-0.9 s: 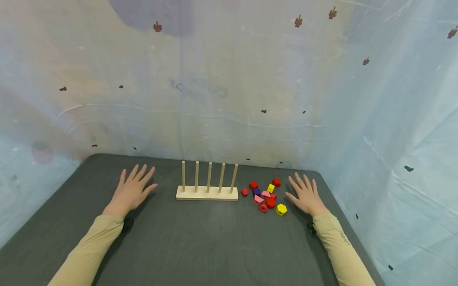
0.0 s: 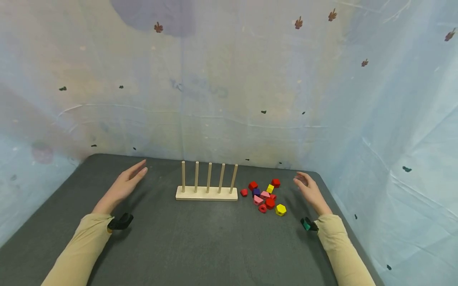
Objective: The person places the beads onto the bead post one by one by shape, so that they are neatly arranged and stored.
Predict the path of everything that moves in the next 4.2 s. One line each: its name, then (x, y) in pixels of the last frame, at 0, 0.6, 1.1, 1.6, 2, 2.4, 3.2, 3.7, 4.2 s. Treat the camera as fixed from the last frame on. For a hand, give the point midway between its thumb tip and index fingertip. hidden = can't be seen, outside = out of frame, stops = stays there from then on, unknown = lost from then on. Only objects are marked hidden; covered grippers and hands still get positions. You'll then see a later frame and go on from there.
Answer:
red round bead: (263, 208) (263, 208) (263, 208) (263, 208) (259, 205) (258, 206) (256, 211) stops
left hand: (141, 166) (152, 179) (165, 186) (175, 188) (180, 190) stops
right hand: (294, 176) (285, 188) (274, 198) (266, 200) (261, 201) (258, 204) (253, 213) (251, 216) (250, 216)

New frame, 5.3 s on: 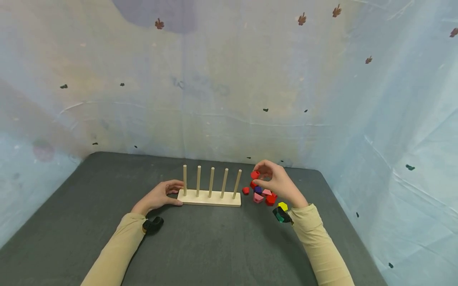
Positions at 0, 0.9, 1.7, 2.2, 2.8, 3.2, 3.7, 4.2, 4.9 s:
red round bead: (255, 175) (213, 160) (190, 165) (187, 164) (185, 166) (185, 166) (185, 169) (185, 183) (185, 191)
right hand: (251, 178) (207, 161) (183, 166) (179, 166) (178, 165) (180, 164) (180, 169) (180, 182) (180, 191)

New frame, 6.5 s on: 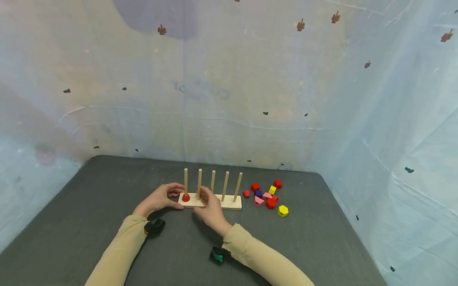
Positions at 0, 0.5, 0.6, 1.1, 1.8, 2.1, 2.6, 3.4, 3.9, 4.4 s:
right hand: (192, 198) (212, 199) (220, 197) (249, 189) (280, 186) (278, 191) (273, 194) (273, 196) (278, 191) unknown

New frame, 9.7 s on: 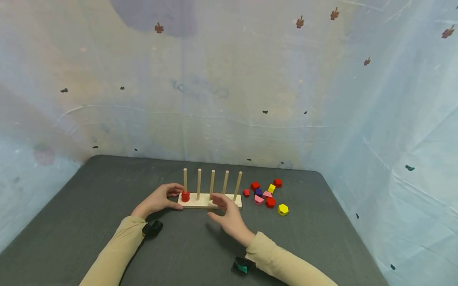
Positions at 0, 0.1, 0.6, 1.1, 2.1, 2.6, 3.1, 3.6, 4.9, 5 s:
red round bead: (246, 192) (246, 192) (246, 192) (246, 192) (247, 193) (249, 190) (255, 175) (251, 160) (187, 160) (186, 162)
right hand: (206, 204) (212, 205) (245, 196) (244, 192) (243, 195) (243, 192) (251, 178) (248, 159) (184, 161) (182, 163)

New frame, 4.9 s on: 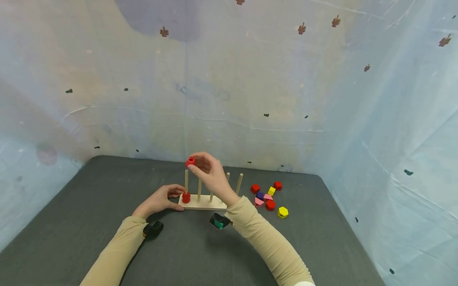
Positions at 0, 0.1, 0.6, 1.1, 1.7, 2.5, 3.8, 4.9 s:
red round bead: (190, 161) (189, 163) (187, 170) (186, 179) (186, 189) stops
right hand: (186, 162) (184, 164) (181, 170) (182, 178) (182, 188) (188, 195) (228, 201) (253, 202)

